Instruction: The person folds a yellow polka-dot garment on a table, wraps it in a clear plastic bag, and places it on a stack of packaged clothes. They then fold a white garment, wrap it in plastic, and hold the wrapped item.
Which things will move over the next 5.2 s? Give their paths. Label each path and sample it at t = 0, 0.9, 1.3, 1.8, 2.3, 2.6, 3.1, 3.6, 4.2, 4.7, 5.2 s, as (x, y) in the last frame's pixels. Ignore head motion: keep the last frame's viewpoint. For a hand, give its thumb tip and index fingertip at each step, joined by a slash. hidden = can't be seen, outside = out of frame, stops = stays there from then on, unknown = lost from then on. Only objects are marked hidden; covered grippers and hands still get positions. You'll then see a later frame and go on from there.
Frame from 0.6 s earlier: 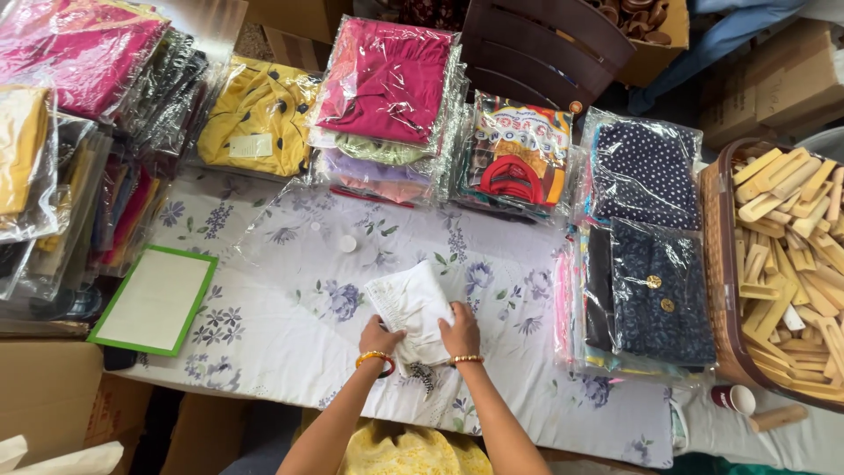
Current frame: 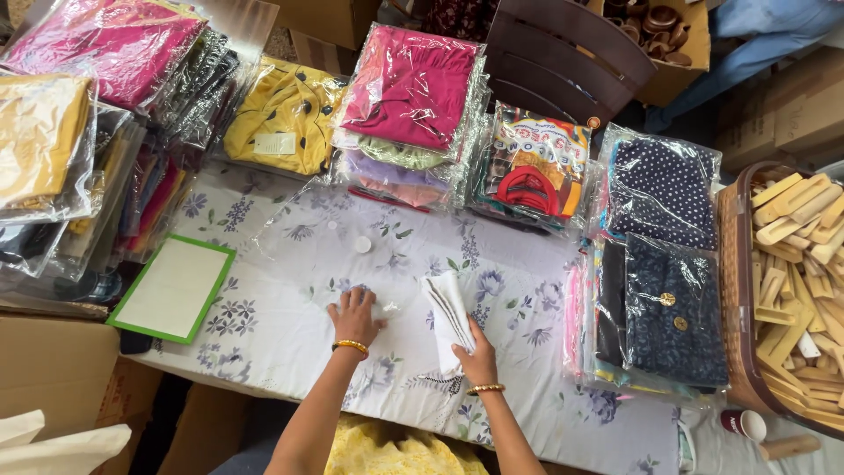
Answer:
folded white garment: (448, 319) (396, 325) (391, 323) (408, 307) (385, 327) (400, 311) (404, 325) (414, 316) (406, 322) (394, 329) (409, 332)
clear plastic bag: (320, 257) (314, 249) (305, 260) (297, 283) (311, 267) (297, 275) (324, 244) (338, 240) (353, 249) (347, 262) (365, 252)
left hand: (383, 323)/(372, 296) (360, 295)/(358, 292) (357, 300)/(368, 289) (382, 308)/(399, 285) (353, 310)/(362, 295) (356, 319)/(373, 287) (375, 322)/(408, 290) (380, 318)/(414, 291) (381, 310)/(412, 287) (375, 319)/(411, 297) (394, 334)/(430, 322)
right hand: (455, 346)/(467, 313) (417, 352)/(418, 315) (415, 354)/(409, 315) (424, 342)/(422, 307) (412, 355)/(400, 323) (420, 344)/(422, 308) (419, 357)/(407, 327) (429, 346)/(430, 316) (431, 358)/(422, 339) (420, 365)/(401, 347) (432, 351)/(423, 327)

